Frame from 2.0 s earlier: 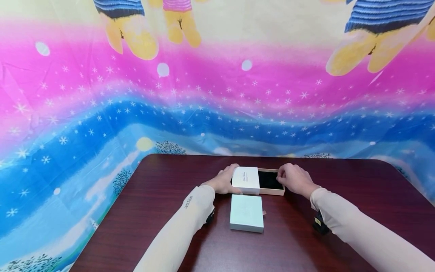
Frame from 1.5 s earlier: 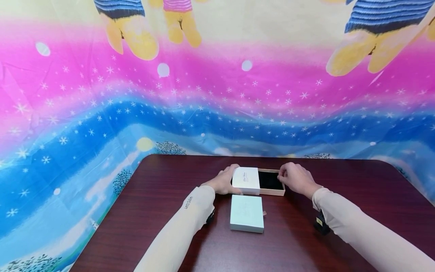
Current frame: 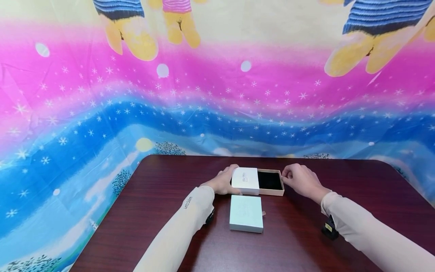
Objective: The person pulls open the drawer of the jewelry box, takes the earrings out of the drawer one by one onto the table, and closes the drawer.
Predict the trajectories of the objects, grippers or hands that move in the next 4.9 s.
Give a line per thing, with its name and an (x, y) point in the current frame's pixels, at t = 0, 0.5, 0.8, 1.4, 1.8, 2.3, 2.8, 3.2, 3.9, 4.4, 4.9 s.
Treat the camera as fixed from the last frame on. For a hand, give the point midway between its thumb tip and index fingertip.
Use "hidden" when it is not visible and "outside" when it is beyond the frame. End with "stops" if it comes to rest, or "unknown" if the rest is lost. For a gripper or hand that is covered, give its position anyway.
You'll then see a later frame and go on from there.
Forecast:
small pearl earring: (283, 178) (285, 178) (286, 178) (287, 179) (289, 179) (292, 179) (295, 179) (299, 179) (299, 181) stops
right hand: (286, 178) (288, 179) (289, 180) (291, 180) (292, 180) (295, 180) (298, 181) (302, 181) stops

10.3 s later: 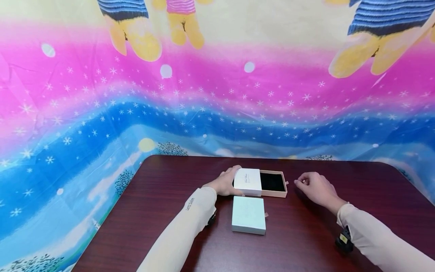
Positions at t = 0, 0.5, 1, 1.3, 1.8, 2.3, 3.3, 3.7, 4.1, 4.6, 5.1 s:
right hand: (299, 183) (294, 185) (290, 184) (290, 184) (289, 184) (289, 185) (286, 184) (285, 184) (284, 184) stops

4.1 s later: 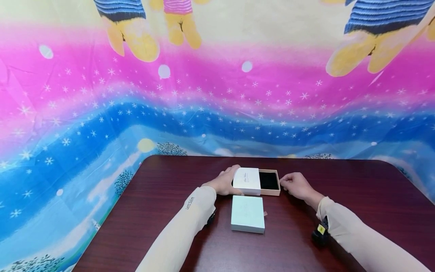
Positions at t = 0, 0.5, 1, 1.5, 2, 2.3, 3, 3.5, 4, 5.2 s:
right hand: (283, 183) (281, 183) (279, 183) (278, 183) (275, 183) (275, 183) (272, 183) (271, 183) (269, 183) (267, 182)

